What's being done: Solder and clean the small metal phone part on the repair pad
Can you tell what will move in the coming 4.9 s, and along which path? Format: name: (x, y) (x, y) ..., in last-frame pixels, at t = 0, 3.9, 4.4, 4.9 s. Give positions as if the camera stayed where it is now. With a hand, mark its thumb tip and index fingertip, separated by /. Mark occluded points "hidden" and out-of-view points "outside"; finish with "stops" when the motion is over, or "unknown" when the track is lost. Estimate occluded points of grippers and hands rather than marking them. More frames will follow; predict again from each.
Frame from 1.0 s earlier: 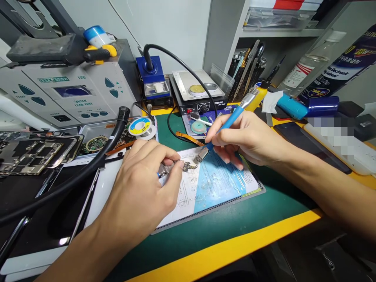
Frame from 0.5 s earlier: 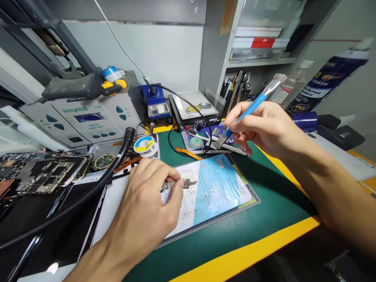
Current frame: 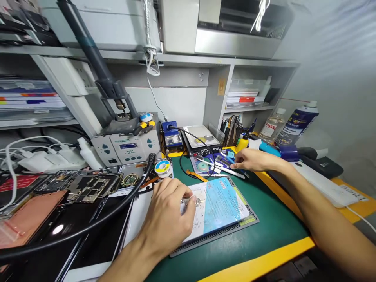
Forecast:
small metal phone part with blue tab: (194, 202) (186, 198) stops
right hand: (233, 168)/(244, 169) (221, 148)/(231, 163) (206, 162)/(215, 173) (163, 128)/(165, 125)

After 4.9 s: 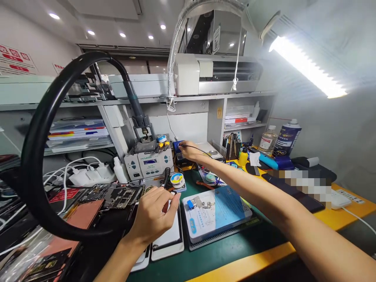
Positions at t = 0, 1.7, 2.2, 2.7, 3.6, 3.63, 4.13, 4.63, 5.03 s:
black soldering iron: (181, 145) (221, 176) (221, 180) (232, 175) (212, 154) (211, 155) (204, 161) (207, 167) (211, 169)
dark blue spray can with red straw: (286, 139) (286, 139) (286, 139) (286, 139) (288, 137) (288, 137) (360, 118) (350, 257) (308, 258)
right hand: (176, 147)/(177, 144) (226, 167)/(229, 173) (232, 170)/(228, 173) (227, 168)/(230, 175) (286, 127)/(289, 122) (284, 128)/(288, 123) (347, 97)/outside (308, 244)/(291, 196) (275, 233)/(261, 194)

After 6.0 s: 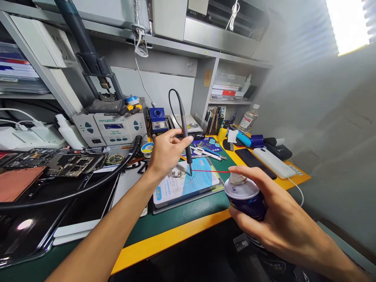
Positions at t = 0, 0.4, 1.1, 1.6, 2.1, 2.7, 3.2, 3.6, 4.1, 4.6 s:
black soldering iron: (186, 140) (186, 140) (187, 141) (183, 139) (182, 142) (182, 142) (187, 136) (190, 140) (200, 128) (189, 136)
dark blue spray can with red straw: (257, 222) (258, 224) (258, 226) (294, 222) (260, 218) (272, 226) outside (286, 108) (275, 113) (265, 118)
left hand: (194, 137)/(189, 133) (195, 137)/(189, 133) (195, 138)/(189, 133) (190, 138)/(189, 136) (186, 139)/(187, 140) (187, 138)/(188, 139) (192, 136)/(190, 133) (195, 133)/(191, 132) (203, 139)/(203, 137) (195, 136)/(195, 136)
right hand: (236, 203)/(228, 171) (238, 207)/(228, 174) (240, 209)/(230, 175) (271, 202)/(269, 165) (242, 205)/(238, 170) (254, 211)/(247, 175) outside (291, 87)/(293, 85) unknown

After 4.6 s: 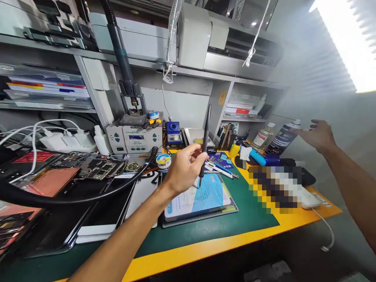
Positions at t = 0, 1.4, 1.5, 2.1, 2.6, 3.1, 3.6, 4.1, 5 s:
black soldering iron: (204, 153) (225, 162) (224, 162) (224, 164) (221, 166) stops
left hand: (210, 154)/(210, 153) (175, 187)/(176, 184) (177, 186)/(178, 183) (174, 187)/(179, 181) (176, 192)/(179, 184) (180, 193)/(185, 188) (180, 195)/(185, 189) (180, 194)/(184, 190) (173, 191)/(179, 182)
right hand: (295, 119)/(303, 120) (226, 151)/(232, 160) (226, 151)/(232, 160) (226, 154)/(231, 159) (222, 157)/(226, 164) stops

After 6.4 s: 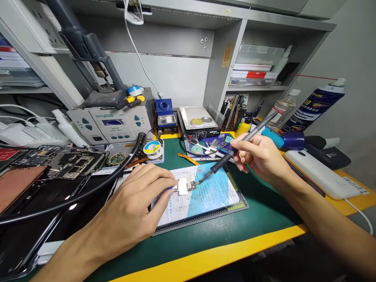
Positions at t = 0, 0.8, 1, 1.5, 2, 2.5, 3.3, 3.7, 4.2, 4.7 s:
right hand: (229, 143)/(237, 152) (230, 142)/(237, 152) (230, 143)/(238, 152) (229, 143)/(239, 155) (229, 144)/(240, 156) (229, 144)/(239, 156) (226, 145)/(234, 154) (223, 147)/(235, 158) (232, 153)/(232, 153) (233, 158)/(229, 154)

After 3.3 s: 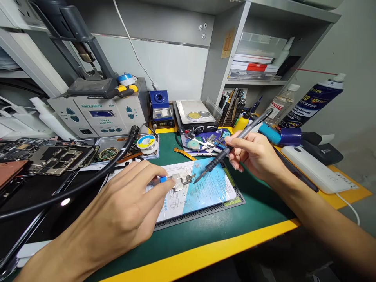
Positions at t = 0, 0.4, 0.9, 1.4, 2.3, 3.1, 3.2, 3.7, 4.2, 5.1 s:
small metal phone part with blue tab: (178, 181) (177, 181) (177, 181) (176, 180) (171, 180) (171, 179) (170, 180) (170, 179) (169, 179) (167, 179)
black soldering iron: (224, 154) (222, 154) (223, 155) (222, 157) (222, 152) (223, 151) (223, 151) (221, 152) (216, 153) (216, 153)
left hand: (159, 190)/(176, 185) (160, 190)/(175, 185) (159, 191)/(173, 186) (158, 192)/(172, 187) (156, 189)/(166, 180) (154, 192)/(164, 179) (155, 191)/(164, 178) (155, 188)/(164, 177) (153, 189)/(162, 177) (150, 187)/(162, 176)
right hand: (224, 140)/(232, 149) (221, 141)/(233, 153) (230, 148)/(230, 148) (231, 153)/(227, 149) (220, 143)/(227, 154) (221, 138)/(229, 154) (220, 139)/(229, 155) (222, 138)/(232, 153) (216, 142)/(223, 159) (218, 139)/(228, 158)

